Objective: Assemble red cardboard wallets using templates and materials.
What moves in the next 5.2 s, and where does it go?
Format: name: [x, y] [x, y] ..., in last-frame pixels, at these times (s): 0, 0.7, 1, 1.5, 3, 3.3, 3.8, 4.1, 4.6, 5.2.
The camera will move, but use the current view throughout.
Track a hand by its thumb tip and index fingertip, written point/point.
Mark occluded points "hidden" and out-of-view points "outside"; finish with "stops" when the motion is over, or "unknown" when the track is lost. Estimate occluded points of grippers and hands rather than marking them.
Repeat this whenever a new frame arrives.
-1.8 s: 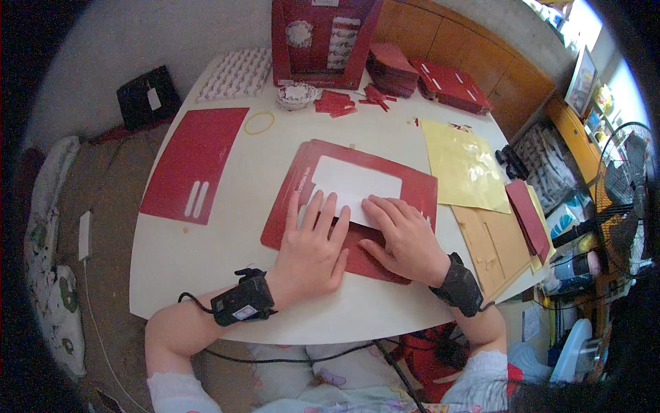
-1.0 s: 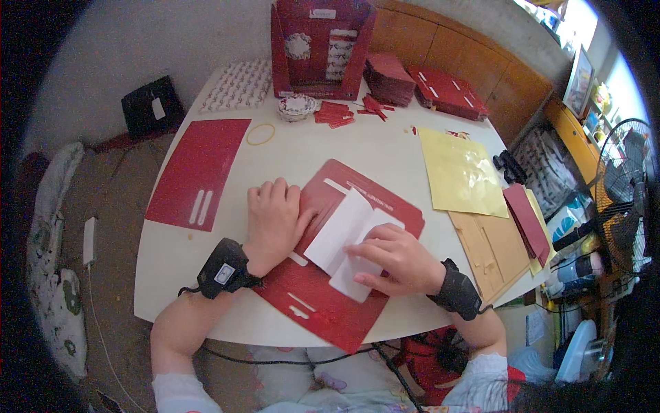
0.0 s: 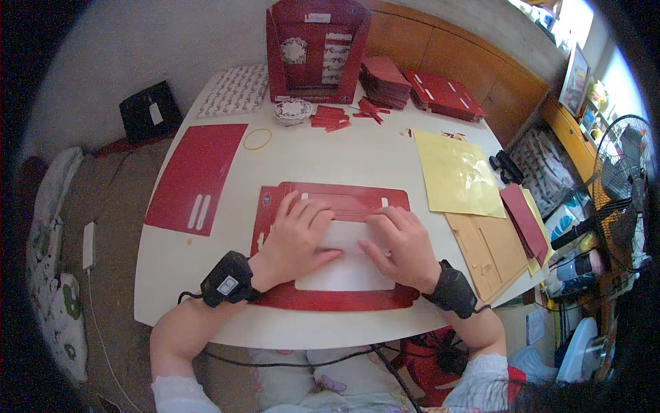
flat red wallet package with window and hang tab: [338, 248] [332, 237] [334, 243] [335, 243] [334, 243] [334, 243] [334, 244] [334, 246] [332, 245] [331, 236]
red folding card with white back: [349, 212] [351, 235] [346, 243] [346, 243] [348, 244] [348, 244] [349, 244] [349, 247] [346, 259] [344, 254]
left hand: [337, 255]/[330, 214] [334, 261]/[335, 248] [339, 267]/[355, 233] [349, 272]/[352, 232] [353, 272]/[347, 223] [352, 270]/[347, 222] [356, 273]/[350, 214] [356, 274]/[346, 201] [345, 276]/[335, 230] [344, 267]/[336, 217]
right hand: [360, 243]/[369, 222] [357, 265]/[347, 229] [359, 258]/[348, 226] [381, 220]/[382, 195] [403, 199]/[400, 174] [407, 193]/[404, 172] [386, 211]/[378, 191] [377, 235]/[375, 211] [360, 277]/[353, 232] [349, 268]/[345, 222]

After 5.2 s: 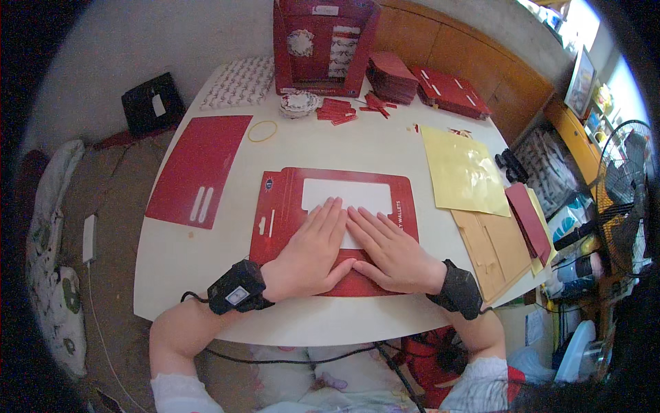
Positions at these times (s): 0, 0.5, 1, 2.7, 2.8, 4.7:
left hand: [348, 263]/[341, 211] [351, 260]/[340, 214] [350, 263]/[343, 221] [351, 263]/[350, 221] [351, 263]/[349, 222] [348, 262]/[333, 223]
right hand: [353, 264]/[351, 217] [358, 254]/[350, 217] [363, 254]/[359, 222] [363, 252]/[362, 226] [363, 251]/[363, 226] [363, 251]/[372, 230]

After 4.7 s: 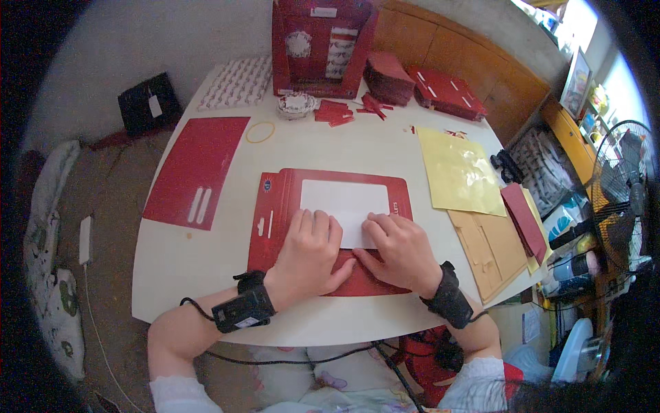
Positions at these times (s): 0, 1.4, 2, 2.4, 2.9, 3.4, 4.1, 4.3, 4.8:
left hand: [345, 262]/[330, 223] [349, 263]/[342, 219] [348, 263]/[346, 223] [349, 263]/[346, 224] [350, 263]/[349, 221] [348, 263]/[342, 220] [350, 264]/[345, 222] [348, 265]/[338, 222] [349, 265]/[337, 220]
right hand: [360, 251]/[369, 230] [359, 252]/[362, 221] [357, 253]/[361, 222] [357, 253]/[356, 219] [357, 254]/[355, 218] [360, 251]/[361, 222] [357, 252]/[356, 221] [359, 251]/[366, 223] [357, 251]/[348, 226]

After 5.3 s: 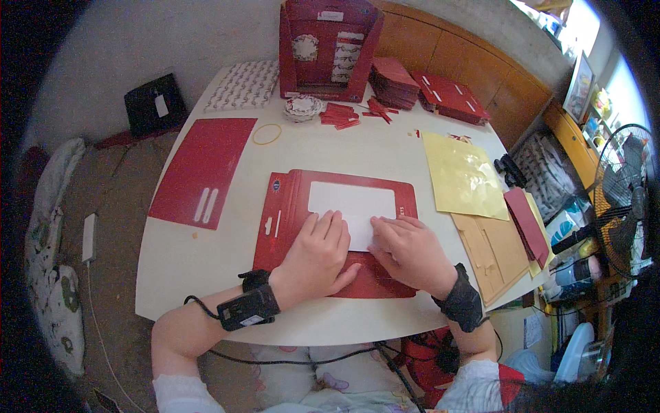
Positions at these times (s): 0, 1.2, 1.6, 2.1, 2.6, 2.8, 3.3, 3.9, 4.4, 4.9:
flat red wallet package with window and hang tab: [338, 233] [338, 233] [338, 233] [340, 238] [344, 252] stops
left hand: [353, 266]/[340, 222] [353, 265]/[341, 225] [354, 263]/[345, 224] [349, 249]/[352, 227] [338, 231]/[336, 222] [338, 228]/[336, 219] [334, 217]/[332, 208] [328, 224]/[327, 219] [347, 253]/[333, 217] [347, 252]/[353, 229]
right hand: [372, 247]/[378, 229] [374, 251]/[376, 228] [370, 253]/[367, 228] [382, 241]/[377, 231] [378, 231]/[380, 224] [379, 225]/[380, 220] [375, 219]/[376, 213] [372, 226]/[372, 221] [366, 247]/[371, 227] [367, 245]/[365, 219]

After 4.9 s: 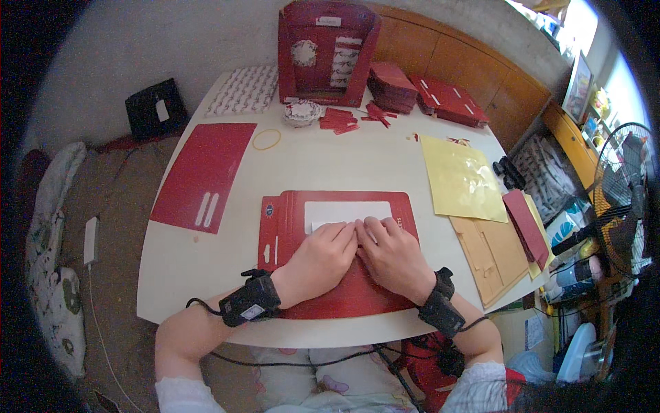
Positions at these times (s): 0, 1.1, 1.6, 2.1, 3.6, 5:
right hand: [365, 248]/[364, 223] [364, 250]/[368, 233] [362, 250]/[367, 231] [370, 248]/[390, 232] [368, 248]/[385, 231] [368, 249]/[380, 232]

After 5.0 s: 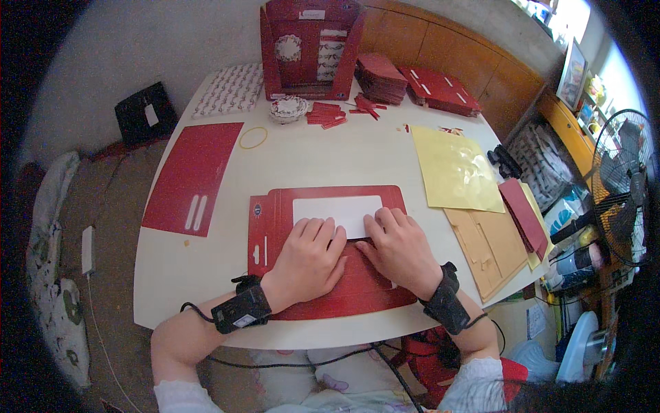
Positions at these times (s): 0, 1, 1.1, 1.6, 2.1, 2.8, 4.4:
right hand: [361, 245]/[372, 227] [359, 243]/[363, 218] [361, 244]/[364, 221] [361, 244]/[357, 217] [362, 244]/[355, 216] [348, 252]/[350, 218] [353, 254]/[346, 218]

